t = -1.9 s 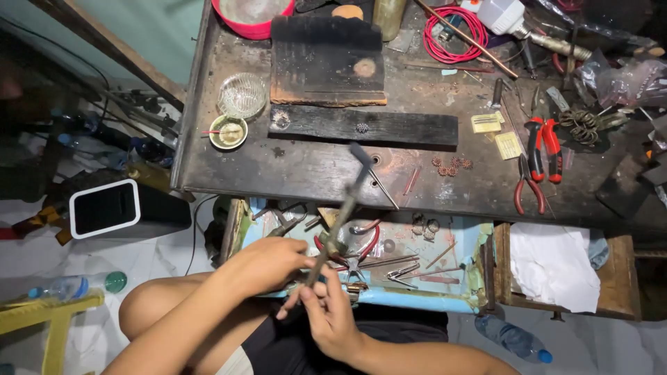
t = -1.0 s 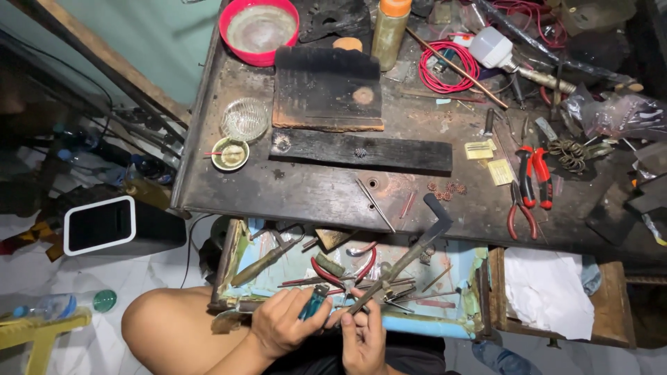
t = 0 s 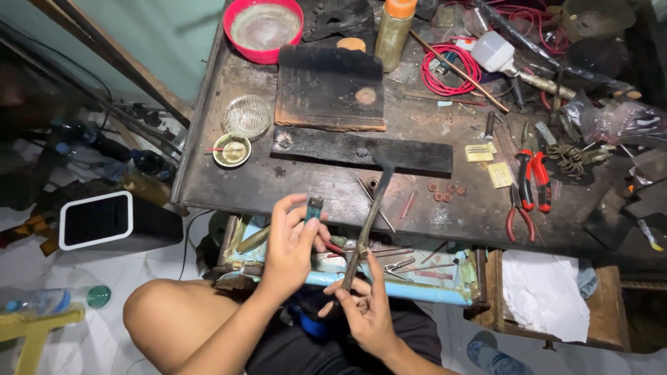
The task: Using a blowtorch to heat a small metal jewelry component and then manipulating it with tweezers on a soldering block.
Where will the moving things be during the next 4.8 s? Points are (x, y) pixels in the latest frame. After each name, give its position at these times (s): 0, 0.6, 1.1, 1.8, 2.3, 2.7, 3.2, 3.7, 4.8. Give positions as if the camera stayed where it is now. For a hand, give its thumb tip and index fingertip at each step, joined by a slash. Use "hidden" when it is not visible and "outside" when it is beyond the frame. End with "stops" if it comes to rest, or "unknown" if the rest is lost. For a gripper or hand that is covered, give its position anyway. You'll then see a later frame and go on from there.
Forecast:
metal blowtorch with bent nozzle: (366, 231) (372, 242) (374, 238) (321, 210) stops
teal lighter: (314, 211) (360, 200) (364, 212) hidden hidden hidden hidden hidden hidden
steel tweezers: (378, 207) (378, 207) (378, 207) (378, 207) (372, 195) (398, 166) (387, 159) (389, 158) (382, 162)
left hand: (314, 221)/(307, 200) (360, 168)/(371, 202) (360, 199)/(378, 217) (307, 244)/(302, 218) (318, 241)/(318, 232) (317, 238)/(319, 228) (319, 237)/(317, 229) stops
right hand: (340, 294)/(368, 251) (346, 310)/(379, 269) (344, 304)/(380, 260) (322, 283)/(323, 241) (381, 215)/(382, 202) (412, 184)/(411, 178) (400, 179)/(404, 174) (403, 177)/(406, 172) (397, 182)/(401, 180)

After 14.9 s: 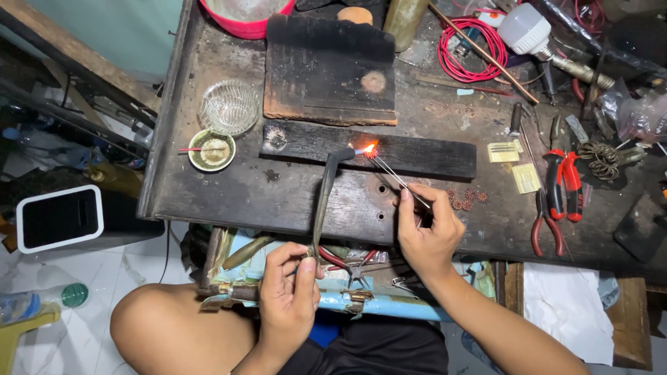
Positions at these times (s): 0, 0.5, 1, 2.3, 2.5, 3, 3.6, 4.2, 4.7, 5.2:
metal blowtorch with bent nozzle: (318, 219) (323, 219) (323, 219) (322, 221) (323, 221) (321, 222) (327, 219) (77, 73) hidden hidden
steel tweezers: (401, 182) (401, 182) (402, 183) (403, 183) (402, 183) (404, 184) (406, 186) (395, 196) stops
left hand: (309, 264)/(307, 253) (311, 264)/(311, 253) (311, 264)/(311, 253) (311, 268)/(310, 254) (312, 266)/(312, 253) (310, 266)/(310, 253) (316, 262)/(316, 249) (74, 92)/(42, 84) (150, 127)/(155, 131) (62, 158)/(63, 164)
right hand: (409, 192)/(413, 188) (409, 192)/(414, 188) (410, 193)/(414, 190) (410, 193)/(414, 190) (410, 192)/(415, 190) (412, 195)/(416, 191) (414, 196)/(418, 192) (401, 205)/(407, 205) (398, 206)/(406, 212) (397, 208)/(405, 218)

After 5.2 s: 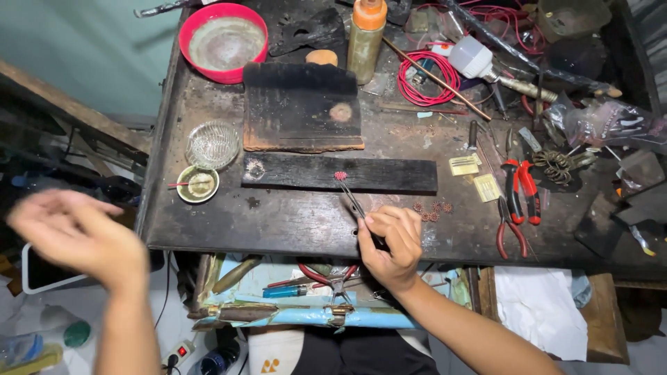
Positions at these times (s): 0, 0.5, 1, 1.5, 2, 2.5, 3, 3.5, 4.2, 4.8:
steel tweezers: (359, 208) (339, 200) (307, 164) (308, 165) (310, 164) (314, 169) (316, 165) (350, 205) (398, 219) (397, 219)
small beaded metal jewelry piece: (340, 175) (340, 175) (340, 175) (340, 175) (340, 175) (342, 177) (347, 159) (336, 167) (374, 185) (375, 186)
left hand: (61, 195)/(62, 200) (344, 207)/(352, 211) (297, 163)/(301, 162) (297, 163)/(299, 164) (300, 163)/(302, 162) (303, 164)/(306, 167) (303, 169)/(308, 169) (356, 211)/(351, 215) (416, 231)/(398, 242) (418, 234)/(400, 243)
right hand: (361, 218)/(368, 227) (348, 231)/(349, 233) (348, 235)/(354, 232) (348, 231)/(352, 230) (352, 232)/(354, 230) (353, 230)/(355, 230) (355, 233)/(358, 231) (378, 245)/(374, 225) (430, 248)/(426, 237) (433, 251)/(430, 240)

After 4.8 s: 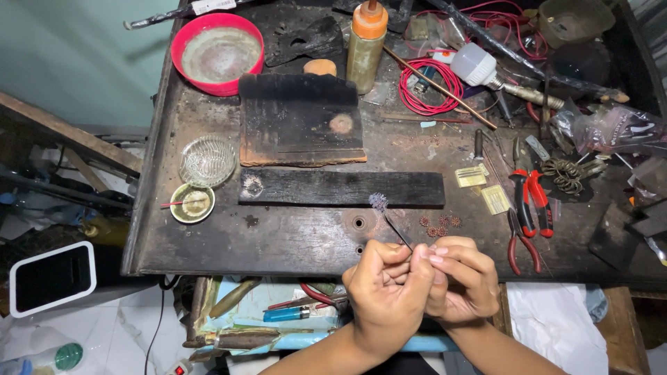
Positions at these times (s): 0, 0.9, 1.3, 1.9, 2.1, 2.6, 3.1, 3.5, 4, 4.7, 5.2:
steel tweezers: (402, 237) (406, 234) (405, 235) (313, 176) (317, 183) (316, 184) (313, 185) (313, 187) (308, 184) stops
small beaded metal jewelry piece: (377, 201) (375, 193) (374, 194) (344, 179) (345, 192) stops
left hand: (425, 254)/(406, 264) (414, 239)/(404, 247) (413, 240)/(403, 247) (299, 174)/(306, 174) (304, 179)/(310, 179) (301, 180)/(307, 182) (302, 181)/(304, 185) stops
right hand: (441, 272)/(437, 259) (439, 281)/(439, 261) (438, 281)/(438, 261) (396, 249)/(397, 238) (394, 249)/(395, 238) (394, 248)/(394, 238) (388, 249)/(388, 238) stops

